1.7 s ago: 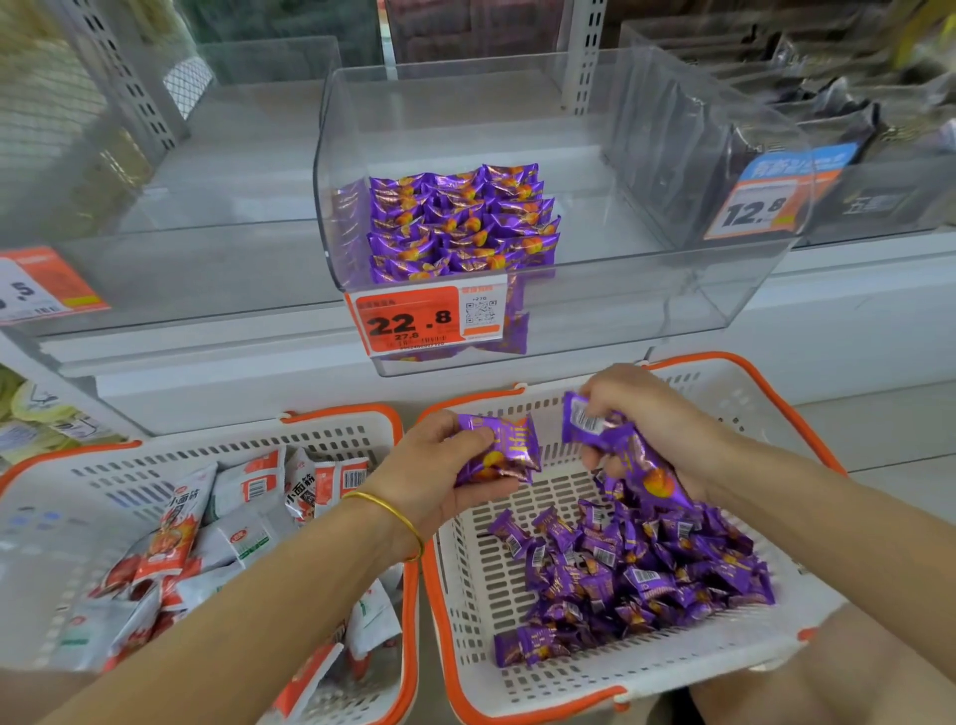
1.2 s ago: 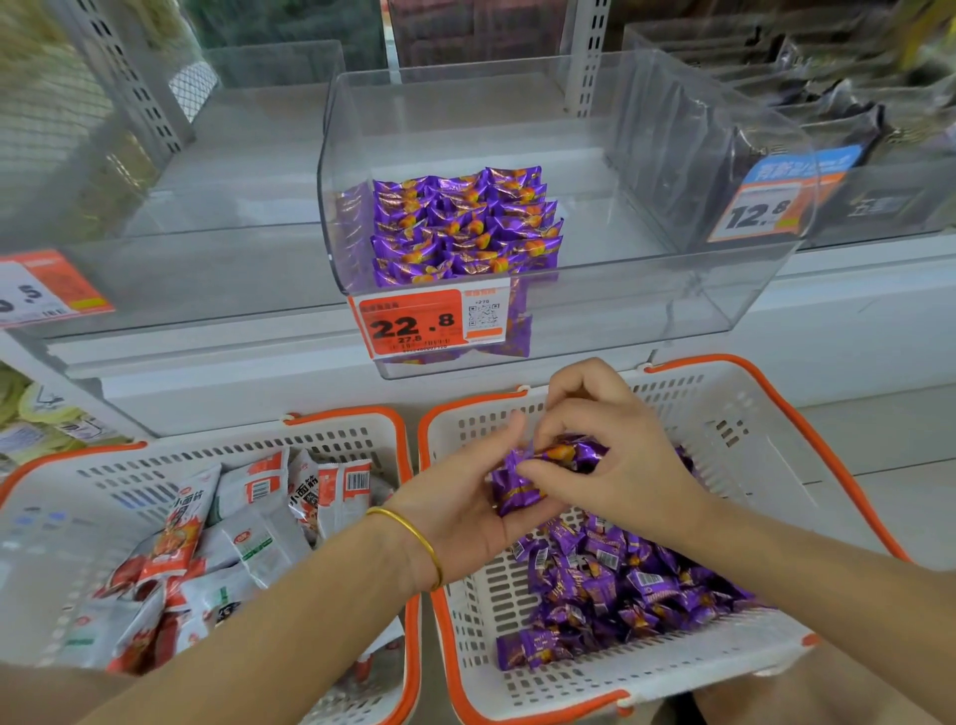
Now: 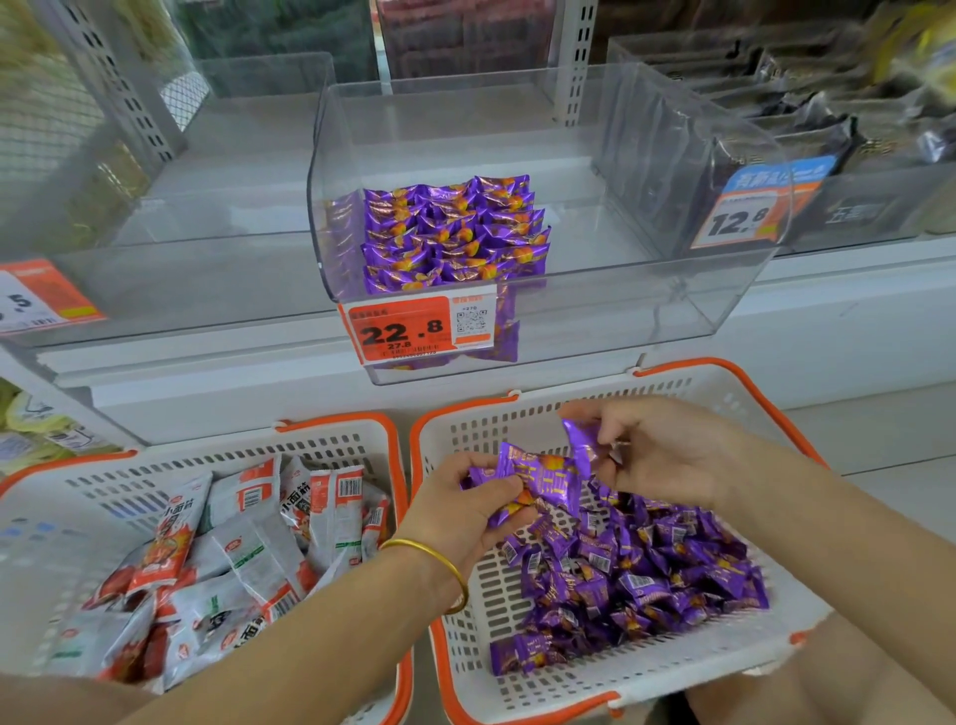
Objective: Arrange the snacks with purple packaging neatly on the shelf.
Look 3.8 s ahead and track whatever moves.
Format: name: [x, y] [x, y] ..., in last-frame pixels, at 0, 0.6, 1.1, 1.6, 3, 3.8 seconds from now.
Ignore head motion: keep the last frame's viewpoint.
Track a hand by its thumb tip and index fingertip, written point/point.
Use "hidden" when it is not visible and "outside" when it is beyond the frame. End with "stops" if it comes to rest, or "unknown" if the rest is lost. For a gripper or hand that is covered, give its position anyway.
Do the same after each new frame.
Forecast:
bunch of purple snack packets: [541, 474] [582, 328] [591, 226] [557, 291] [551, 303] [543, 304]
left hand: [520, 481]/[509, 467] [570, 331]/[564, 295] [562, 225]/[568, 206] [540, 265]/[546, 257] [540, 276]/[543, 265] [548, 266]/[543, 232]
right hand: [595, 450]/[556, 420] [647, 346]/[617, 293] [639, 227]/[636, 195] [587, 305]/[575, 274] [575, 301]/[582, 293] [610, 251]/[616, 216]

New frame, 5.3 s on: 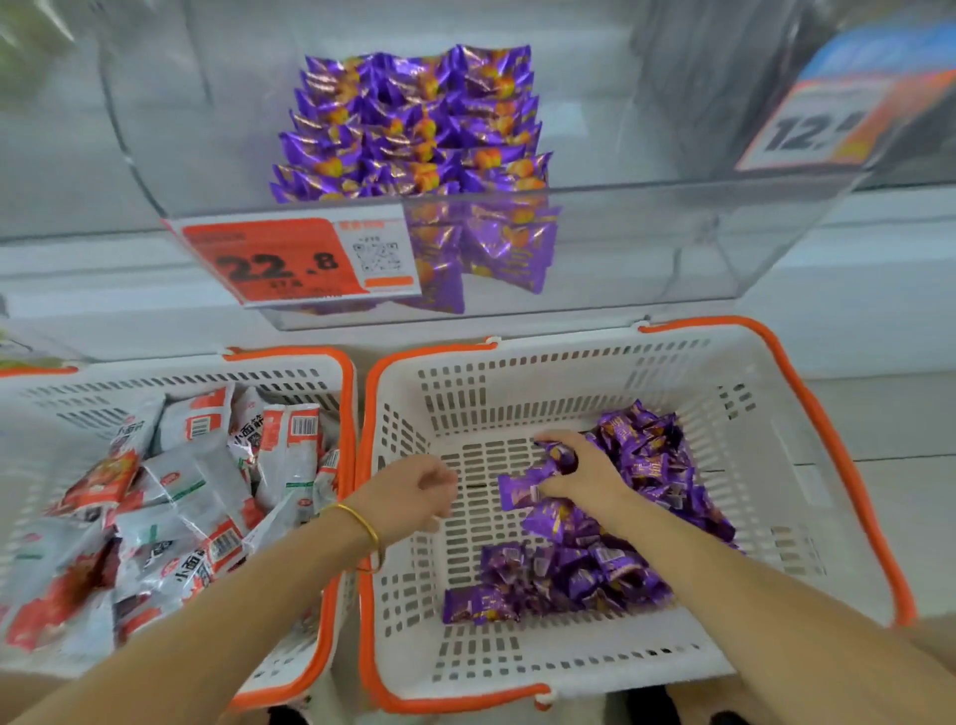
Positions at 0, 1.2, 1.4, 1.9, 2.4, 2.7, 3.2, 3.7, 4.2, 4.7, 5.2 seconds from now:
bunch of purple snack packets: [541, 475] [572, 409] [577, 406] [715, 23] [680, 48] [648, 64] [623, 29] [603, 40] [592, 105] [587, 84] [572, 82]
purple snack packet: hidden [469, 426] [475, 443] [503, 95] [515, 244] [500, 273] stops
left hand: [457, 486]/[462, 477] [471, 423]/[462, 450] [487, 399]/[510, 409] [571, 103]/outside [494, 204]/[528, 186] [515, 239]/[524, 237] [549, 20]/[552, 18] [563, 42]/[564, 39] [527, 23]/[539, 40] [559, 44]/[545, 54] [565, 46]/[567, 29]
right hand: [539, 492]/[531, 442] [554, 374]/[619, 310] [543, 385]/[609, 289] [622, 121]/outside [655, 86]/outside [625, 97]/outside [604, 67]/outside [598, 51]/outside [607, 83]/[610, 62] [581, 70]/[592, 68] [570, 82]/[592, 90]

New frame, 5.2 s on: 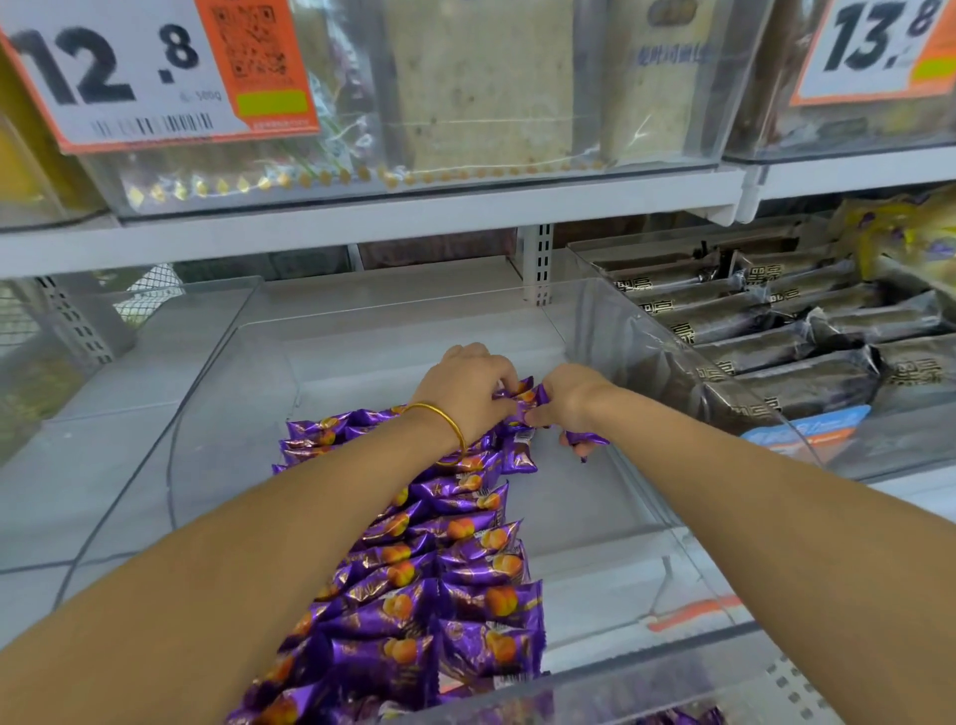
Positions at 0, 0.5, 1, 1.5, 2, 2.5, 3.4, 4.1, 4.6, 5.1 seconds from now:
left hand: [515, 397]/[514, 381] [513, 398]/[517, 388] [511, 399]/[510, 387] [531, 421]/[528, 397] [516, 423]/[527, 389] [492, 401]/[515, 396] [443, 379]/[469, 356] [457, 376]/[482, 348] outside outside
right hand: [524, 418]/[544, 422] [493, 454]/[530, 441] [559, 432]/[562, 445] [539, 428]/[527, 425] [559, 449]/[547, 431] [539, 454]/[540, 438] [532, 468]/[539, 408] [537, 418]/[544, 369] outside outside

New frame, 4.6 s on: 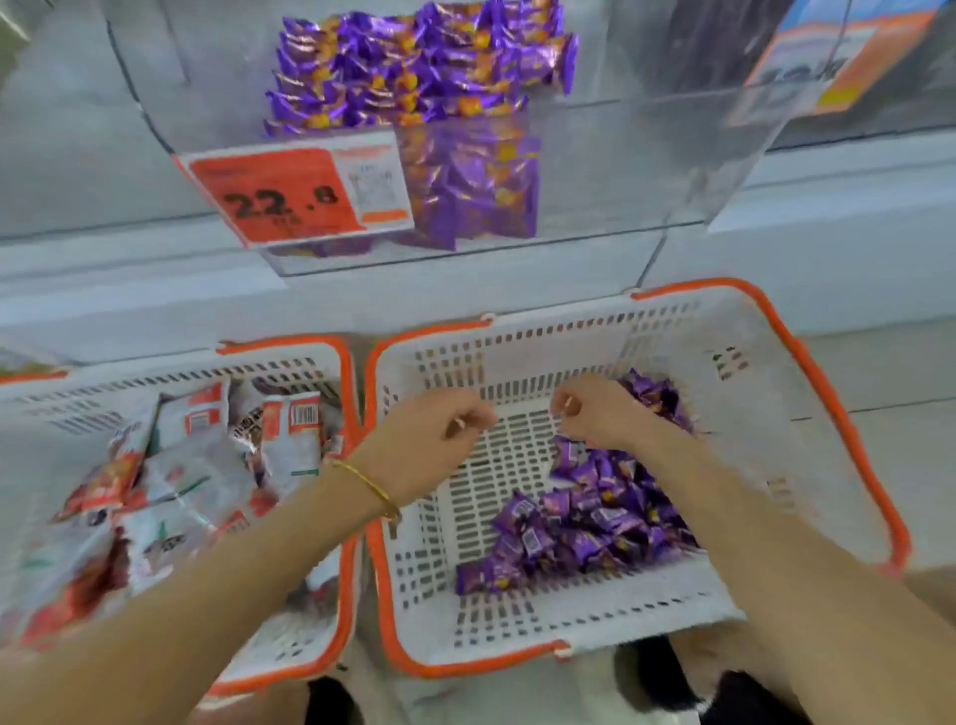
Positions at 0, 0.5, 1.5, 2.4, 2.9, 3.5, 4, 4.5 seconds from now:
bunch of purple snack packets: [545, 526] [532, 547] [491, 393] [516, 388] [499, 425] [491, 401] [469, 369] [464, 375]
left hand: [478, 422]/[502, 419] [452, 479]/[471, 476] [511, 388]/[528, 386] [433, 400]/[425, 338] [479, 376]/[475, 383] [450, 333]/[499, 335] [439, 335]/[452, 350] [471, 339]/[499, 346]
right hand: [564, 425]/[551, 411] [528, 585]/[495, 514] [496, 391]/[494, 316] [512, 364]/[497, 324] [483, 411]/[490, 369] [486, 360]/[498, 347] [551, 370]/[528, 295] [500, 357]/[448, 323]

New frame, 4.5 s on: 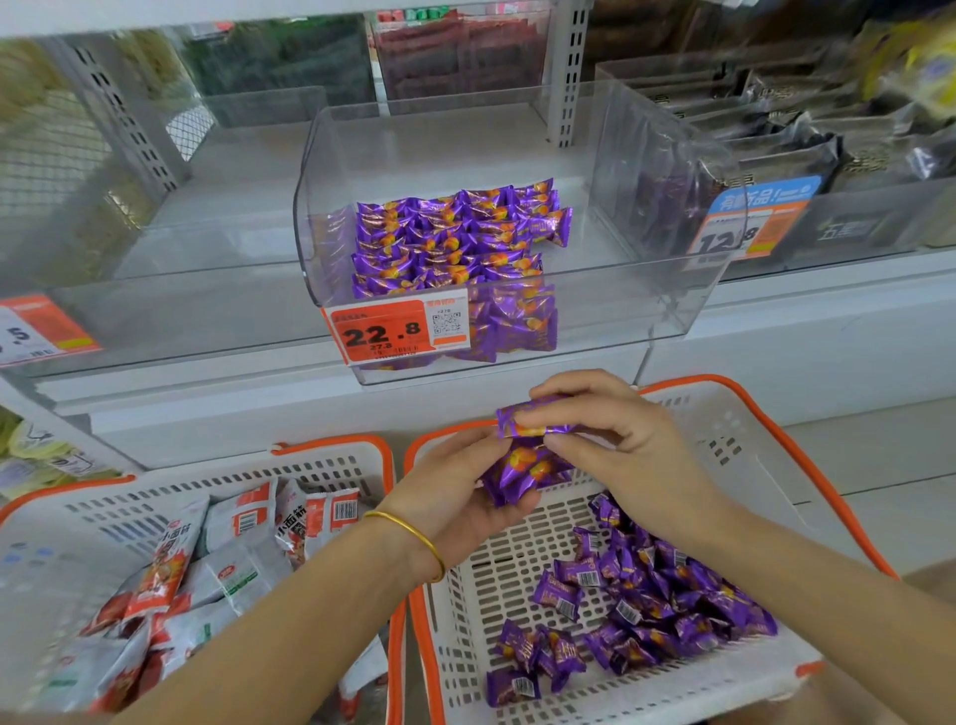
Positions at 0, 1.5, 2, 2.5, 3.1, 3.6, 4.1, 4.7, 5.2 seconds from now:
bunch of purple snack packets: [527, 450] [557, 241] stops
bunch of purple snack packets: hidden hidden hidden hidden [627, 497] [620, 512] [560, 475] [525, 484] [523, 476]
left hand: [518, 427]/[538, 433] [521, 229]/[533, 205] [531, 238]/[537, 216] [533, 187]/[545, 172] [505, 570]/[526, 568] [504, 580]/[523, 573] [508, 486]/[502, 492] [515, 495]/[515, 439] [508, 504]/[520, 444]
right hand: [546, 438]/[511, 414] [578, 264]/[572, 232] [560, 275]/[579, 245] [603, 237]/[611, 218] [618, 535]/[605, 485] [615, 538]/[600, 510] [559, 480]/[545, 449] [528, 464]/[523, 438] [525, 461]/[524, 435]

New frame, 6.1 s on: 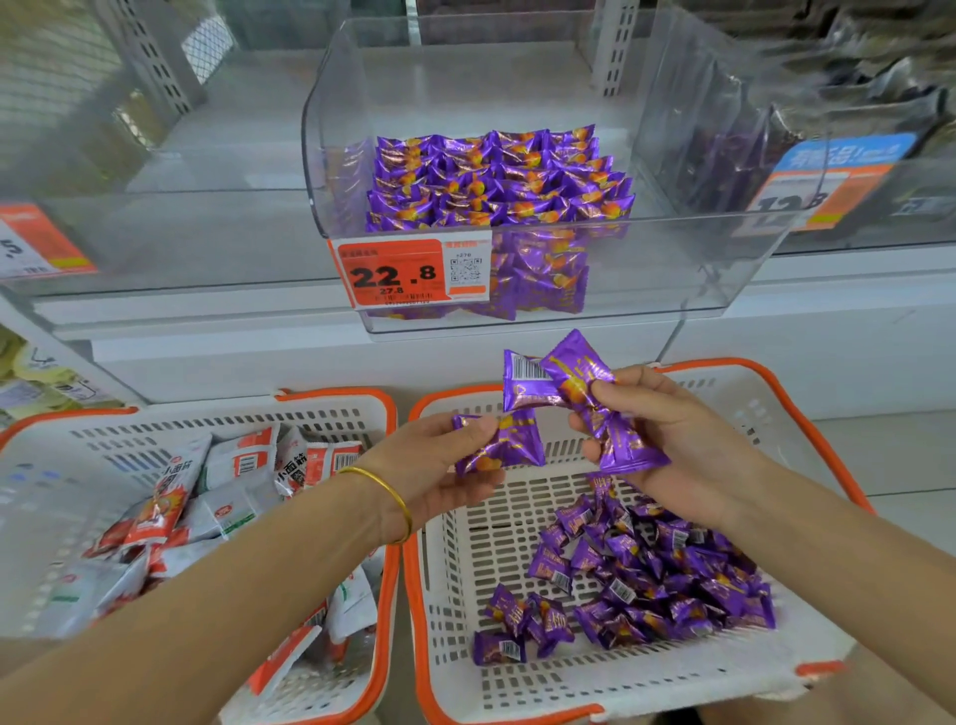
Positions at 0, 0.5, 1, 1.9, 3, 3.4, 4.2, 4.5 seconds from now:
bunch of purple snack packets: [560, 410] [526, 428] [550, 416] [678, 117] [633, 228] [624, 246] [614, 249] [612, 251]
left hand: [497, 425]/[507, 432] [484, 373]/[528, 413] [488, 404]/[481, 380] [657, 146]/[638, 103] [604, 249]/[589, 215] [604, 248]/[589, 216] [607, 240]/[602, 202] [630, 262]/[626, 241]
right hand: [590, 396]/[604, 385] [560, 438]/[565, 431] [583, 430]/[585, 401] [676, 156]/[672, 71] [627, 211]/[674, 196] [655, 246]/[663, 252] [654, 241]/[652, 255] [648, 240]/[640, 272]

